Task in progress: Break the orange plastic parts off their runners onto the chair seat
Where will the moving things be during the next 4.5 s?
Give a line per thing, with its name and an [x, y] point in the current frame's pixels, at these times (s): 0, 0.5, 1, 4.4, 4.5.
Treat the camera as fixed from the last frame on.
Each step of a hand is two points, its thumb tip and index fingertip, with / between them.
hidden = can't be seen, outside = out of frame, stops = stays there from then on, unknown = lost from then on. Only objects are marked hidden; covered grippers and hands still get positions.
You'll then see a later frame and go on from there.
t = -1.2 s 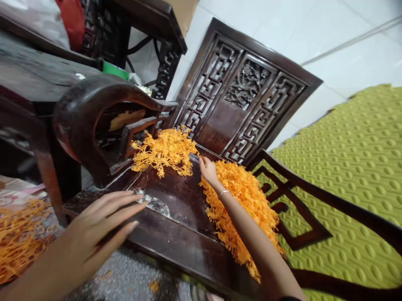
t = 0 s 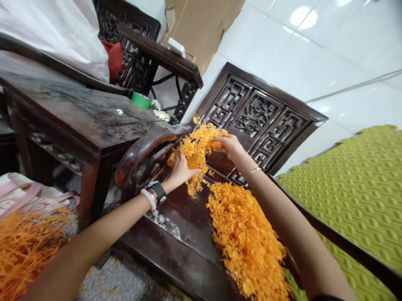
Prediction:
tangled bunch of orange plastic runners with parts: [202, 144] [274, 91] hidden outside outside
left hand: [199, 170]/[187, 152] [182, 161]/[177, 158] [192, 161]/[187, 155] outside unknown
right hand: [211, 137]/[215, 136] [316, 83]/[316, 88] unknown

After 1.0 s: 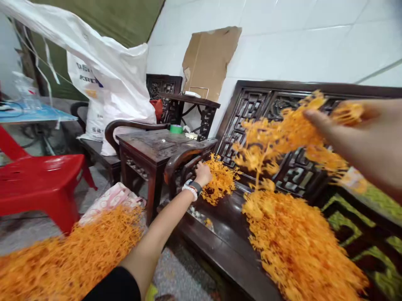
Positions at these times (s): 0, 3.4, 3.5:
left hand: [215, 169]/[211, 165] outside outside

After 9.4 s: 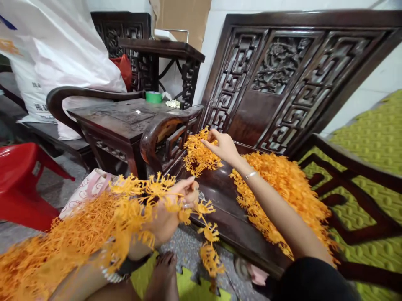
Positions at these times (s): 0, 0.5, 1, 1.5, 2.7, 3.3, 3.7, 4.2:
tangled bunch of orange plastic runners with parts: [138, 213] [190, 288] outside [165, 253] hidden [177, 273] [176, 262] [181, 259]
left hand: [195, 178]/[193, 189] [242, 200]/[238, 215] [277, 246]/[283, 252] [250, 210]/[210, 243] unknown
right hand: [200, 142]/[207, 140] [253, 209]/[215, 229] [256, 280]/[223, 232] [237, 293]/outside outside [294, 242]/[284, 222] outside outside

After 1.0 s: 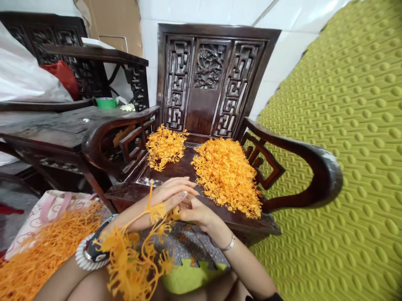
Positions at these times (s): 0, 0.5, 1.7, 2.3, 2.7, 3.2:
tangled bunch of orange plastic runners with parts: [137, 247] [93, 218] hidden [100, 226] [108, 224] [119, 224]
left hand: [186, 193]/[197, 197] [166, 174]/[143, 207] unknown
right hand: [176, 219]/[164, 200] [166, 233]/[174, 252] [227, 273]/[223, 280] [216, 192]/[214, 182] [164, 258]/[159, 265] [185, 267]/[196, 286]

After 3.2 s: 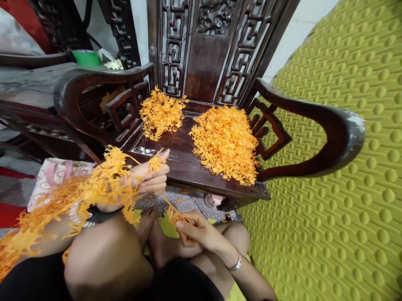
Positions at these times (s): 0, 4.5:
tangled bunch of orange plastic runners with parts: [107, 186] [56, 194]
left hand: [170, 162]/[146, 177] [139, 135]/[116, 172]
right hand: [177, 222]/[187, 236] [234, 126]/[238, 124]

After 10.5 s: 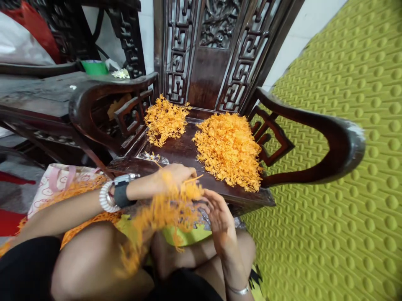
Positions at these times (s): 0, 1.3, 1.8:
tangled bunch of orange plastic runners with parts: [166, 211] [196, 254] [206, 272]
left hand: [195, 181]/[192, 179] [208, 214]/[188, 207] [193, 227]/[178, 229]
right hand: [221, 237]/[207, 192] [187, 230]/[180, 245] [206, 274]/[213, 292]

